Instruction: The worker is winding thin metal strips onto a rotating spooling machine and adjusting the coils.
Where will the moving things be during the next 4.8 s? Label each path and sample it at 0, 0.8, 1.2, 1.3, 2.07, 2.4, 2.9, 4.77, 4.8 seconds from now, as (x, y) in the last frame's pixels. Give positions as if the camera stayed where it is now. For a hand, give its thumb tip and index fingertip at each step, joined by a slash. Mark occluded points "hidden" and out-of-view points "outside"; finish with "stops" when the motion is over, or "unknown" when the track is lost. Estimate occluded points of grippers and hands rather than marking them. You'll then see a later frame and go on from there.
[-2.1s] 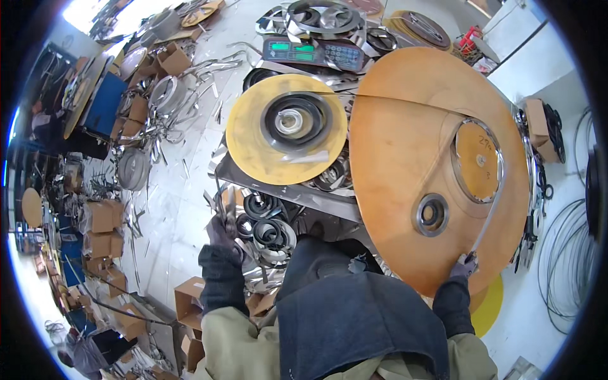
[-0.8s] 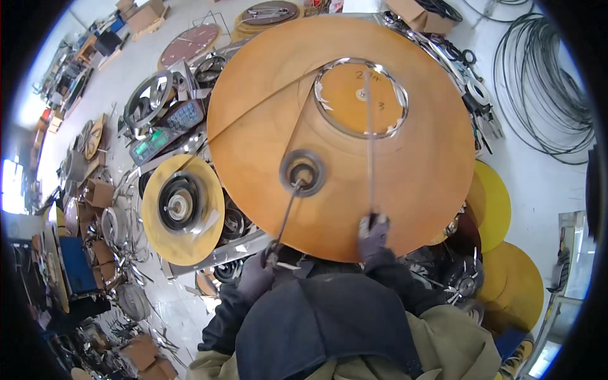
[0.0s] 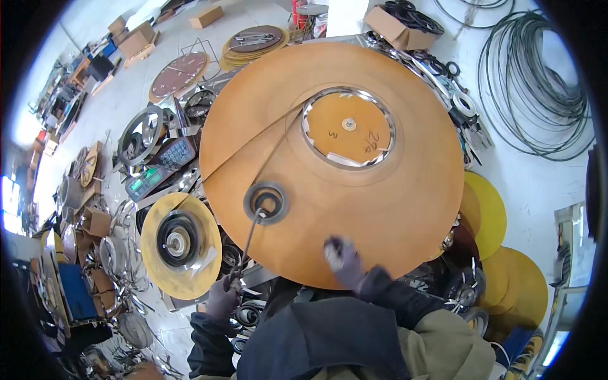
flat metal bar: (389, 147) (332, 126) (327, 132) (330, 132) (326, 127) stops
dark metal rod tool: (248, 243) (259, 225) (266, 224) (271, 220) (265, 211) (266, 208) (265, 208) (271, 209) (271, 209)
small metal strip coil: (266, 202) (275, 187) (288, 186) (293, 184) (287, 173) (289, 171) (289, 170) (296, 173) (295, 173)
left hand: (236, 283)/(241, 278) (245, 262)/(247, 258) (249, 260)/(253, 259) (252, 258)/(257, 255) (248, 247)/(252, 244) stops
right hand: (328, 250)/(329, 241) (354, 168)/(352, 159) (354, 175)/(352, 166) (355, 176)/(352, 166) (351, 171)/(349, 159) (355, 172)/(353, 163) stops

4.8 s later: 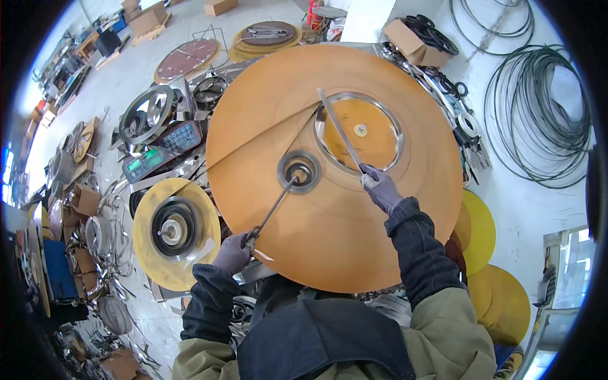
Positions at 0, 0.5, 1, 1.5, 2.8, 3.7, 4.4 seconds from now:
dark metal rod tool: (275, 205) (277, 206) (278, 205) (277, 203) (277, 199) (282, 200) (290, 201)
small metal strip coil: (298, 172) (299, 172) (300, 171) (301, 168) (302, 165) (305, 166) (314, 170)
left hand: (252, 241)/(254, 236) (254, 240)/(255, 238) (256, 240)/(257, 235) (254, 236)/(256, 232) (256, 233)/(257, 231) (261, 234)/(261, 232) (267, 233)/(268, 229)

